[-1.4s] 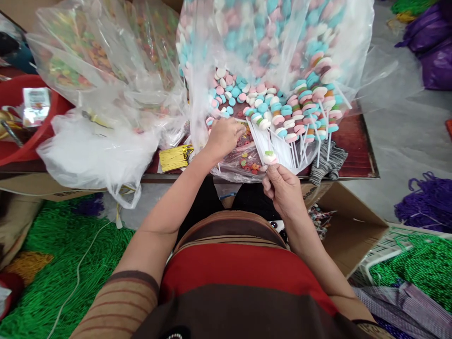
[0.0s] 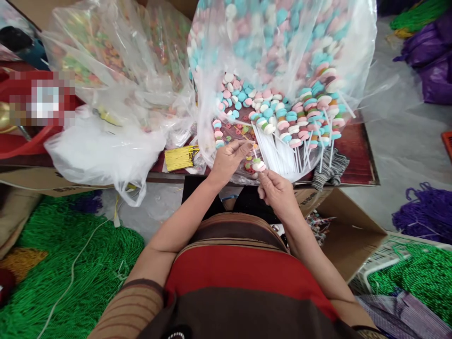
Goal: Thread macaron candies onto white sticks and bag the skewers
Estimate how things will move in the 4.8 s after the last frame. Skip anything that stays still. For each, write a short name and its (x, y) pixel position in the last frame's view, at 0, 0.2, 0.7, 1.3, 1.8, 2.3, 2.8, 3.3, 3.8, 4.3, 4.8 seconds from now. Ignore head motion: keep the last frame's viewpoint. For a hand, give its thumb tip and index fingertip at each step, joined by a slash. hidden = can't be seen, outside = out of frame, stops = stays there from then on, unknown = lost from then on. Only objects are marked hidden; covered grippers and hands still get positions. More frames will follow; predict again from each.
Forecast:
candy skewer on white stick: (258, 165) (260, 164) (274, 158) (282, 144) (263, 138) (263, 141) (257, 159) (254, 169) (251, 167) (248, 160) (279, 151)
orange gummy candy: (255, 147) (258, 157) (274, 154) (282, 140) (262, 133) (263, 137) (255, 154) (250, 166) (248, 162) hidden hidden
blue and white macaron candy: hidden hidden hidden (241, 107) (251, 150) (251, 153) (237, 147) (243, 148) (246, 150) (245, 150) (279, 141)
left hand: (256, 141)/(252, 144) (267, 148)/(260, 157) (236, 115)/(241, 115) (248, 111)/(245, 110) (253, 150)/(257, 147) (248, 146)/(253, 148) (243, 143)/(239, 144) (247, 150)/(243, 142) (245, 155)/(250, 145) (241, 152)/(249, 143) (234, 131)/(242, 129)
right hand: (257, 170)/(252, 179) (257, 169)/(255, 182) (272, 163)/(266, 178) (274, 154)/(268, 160) (252, 150)/(252, 155) (251, 152)/(253, 158) (255, 168)/(250, 177) (256, 179)/(256, 194) (254, 174)/(246, 186) (250, 169)/(249, 180) (280, 156)/(272, 165)

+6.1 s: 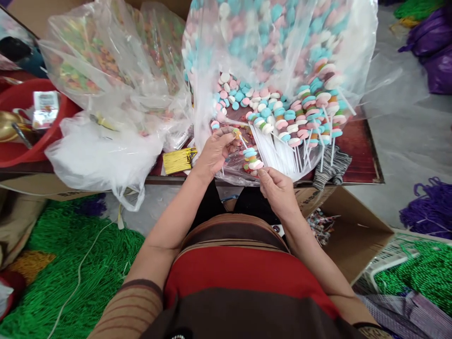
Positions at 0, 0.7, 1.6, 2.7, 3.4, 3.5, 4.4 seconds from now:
candy skewer on white stick: (252, 160) (253, 162) (261, 154) (267, 148) (255, 130) (257, 130) (250, 165)
blue and white macaron candy: (250, 153) (250, 155) (260, 150) (266, 146) (254, 127) (256, 127) (249, 163)
yellow gummy candy: (237, 133) (241, 136) (258, 142) (265, 138) (252, 118) (256, 117) (243, 153)
left hand: (235, 130)/(232, 133) (241, 134)/(236, 136) (246, 140)/(258, 132) (231, 100)/(234, 97) (247, 140)/(239, 142) (242, 140)/(238, 142) (236, 140)/(235, 140)
right hand: (256, 168)/(253, 177) (259, 175)/(251, 178) (265, 163)/(262, 177) (271, 160)/(266, 174) (246, 143)/(249, 152) (245, 147)/(248, 151) (257, 180)/(253, 192)

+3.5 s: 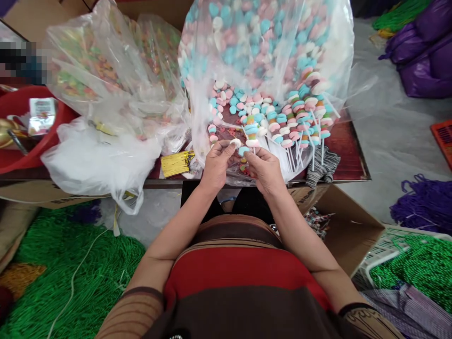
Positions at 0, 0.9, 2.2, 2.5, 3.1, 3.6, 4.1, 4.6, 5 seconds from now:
candy skewer on white stick: (251, 133) (246, 166) (247, 164) (245, 167) (237, 162) (239, 160) (274, 126) (270, 126) hidden
blue and white macaron candy: (251, 130) (245, 164) (246, 162) (244, 165) (237, 162) (239, 160) hidden hidden hidden
yellow gummy candy: (250, 121) (239, 155) (241, 152) (239, 156) hidden hidden hidden hidden hidden
white and blue macaron candy: (239, 147) (233, 145) (237, 144) (236, 147) (228, 150) (229, 148) hidden hidden hidden
left hand: (238, 142)/(234, 145) (232, 142)/(231, 142) (229, 144)/(232, 139) (237, 149)/(236, 141) (228, 143)/(225, 142) (222, 140)/(232, 139) (251, 132)/(245, 139) (247, 130)/(245, 138) (247, 135)/(241, 147)
right hand: (241, 149)/(244, 153) (253, 180)/(250, 191) (255, 179)/(248, 189) (253, 181)/(247, 191) (245, 176)/(241, 180) (253, 168)/(250, 180) (286, 134)/(283, 130) (285, 131)/(286, 127) (243, 154)/(239, 160)

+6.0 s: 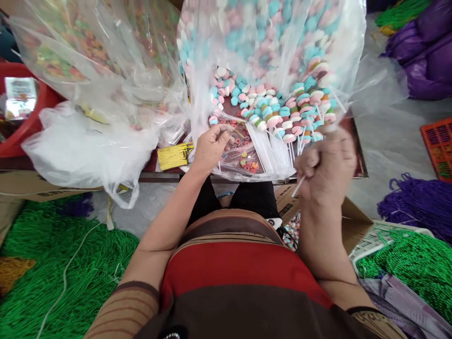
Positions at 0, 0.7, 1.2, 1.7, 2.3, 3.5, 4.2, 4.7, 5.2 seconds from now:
white stick for candy skewer: (302, 179) (275, 169) (272, 131) (276, 147) (270, 148) (250, 155) (251, 165) (253, 167) (278, 159)
pink and blue macaron candy: hidden hidden (250, 125) (247, 144) (247, 143) (236, 139) (244, 147) (246, 150) (277, 153)
left hand: (231, 129)/(234, 130) (231, 99)/(236, 97) (254, 126)/(252, 123) (249, 133)/(236, 141) (249, 136)/(242, 138) (239, 133)/(233, 132) (243, 149)/(244, 144) (245, 151)/(245, 147) (235, 140)/(243, 137)
right hand: (320, 132)/(312, 134) (271, 153)/(262, 153) (267, 134)/(261, 128) (254, 142)/(256, 144) (264, 144)/(250, 153) (248, 161)/(239, 155) (248, 164)/(239, 170) (251, 170)/(246, 178) (275, 156)/(268, 165)

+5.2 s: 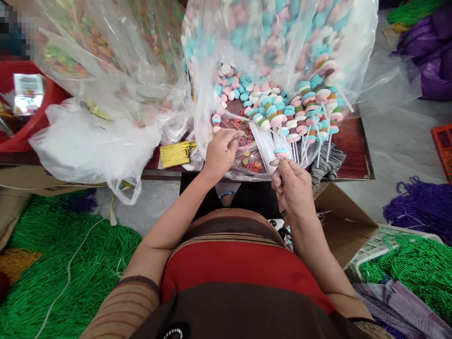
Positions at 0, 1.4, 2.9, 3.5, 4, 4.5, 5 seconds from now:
white stick for candy skewer: (281, 158) (256, 158) (256, 163) (285, 156) (281, 155) (262, 162) (263, 163)
pink and blue macaron candy: (280, 153) (256, 157) (256, 161) (285, 154) (282, 153) (262, 161) (263, 163)
red gummy candy: hidden hidden hidden hidden hidden (252, 138) (261, 152)
left hand: (238, 139)/(246, 136) (239, 131)/(238, 133) (253, 131)/(248, 137) (237, 137)/(242, 138) (252, 139)/(251, 141) (257, 137)/(249, 136) (270, 140)/(260, 146)
right hand: (278, 156)/(271, 165) (253, 166)/(250, 175) (254, 169)/(253, 180) (284, 159)/(276, 169) (281, 161)/(272, 170) (260, 165)/(253, 175) (260, 168)/(254, 176)

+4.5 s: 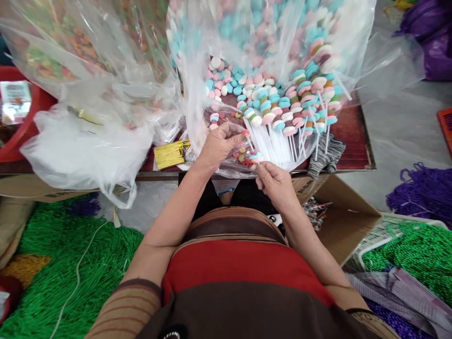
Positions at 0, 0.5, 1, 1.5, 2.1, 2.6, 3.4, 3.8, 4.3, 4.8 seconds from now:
white stick for candy skewer: (257, 158) (259, 159) (268, 153) (271, 156) (268, 155) (268, 123) (266, 136) (265, 139) (249, 160) (246, 162)
pink and blue macaron candy: (257, 157) (259, 159) (268, 155) (271, 157) (269, 157) (268, 125) (266, 137) (265, 140) (250, 162) (248, 165)
red gummy candy: (246, 134) (255, 148) (265, 148) (269, 151) (267, 152) (268, 117) (269, 129) (267, 131) (247, 156) (245, 158)
blue and white macaron candy: hidden hidden hidden hidden hidden (250, 127) (249, 144) (242, 145) (236, 139) (233, 135)
left hand: (250, 133)/(243, 132) (263, 136)/(254, 142) (256, 136)/(256, 136) (231, 91)/(236, 95) (221, 88)/(228, 90) (251, 126)/(247, 124) (248, 145)/(247, 137) (249, 143)/(244, 143) (240, 135)/(234, 135) (236, 132)/(232, 131)
right hand: (255, 162)/(249, 172) (255, 165)/(250, 172) (265, 159)/(262, 142) (269, 160)/(264, 144) (267, 160)/(260, 148) (257, 133)/(258, 120) (247, 137)/(246, 139) (250, 140)/(250, 143) (249, 163)/(241, 158) (246, 165)/(238, 170)

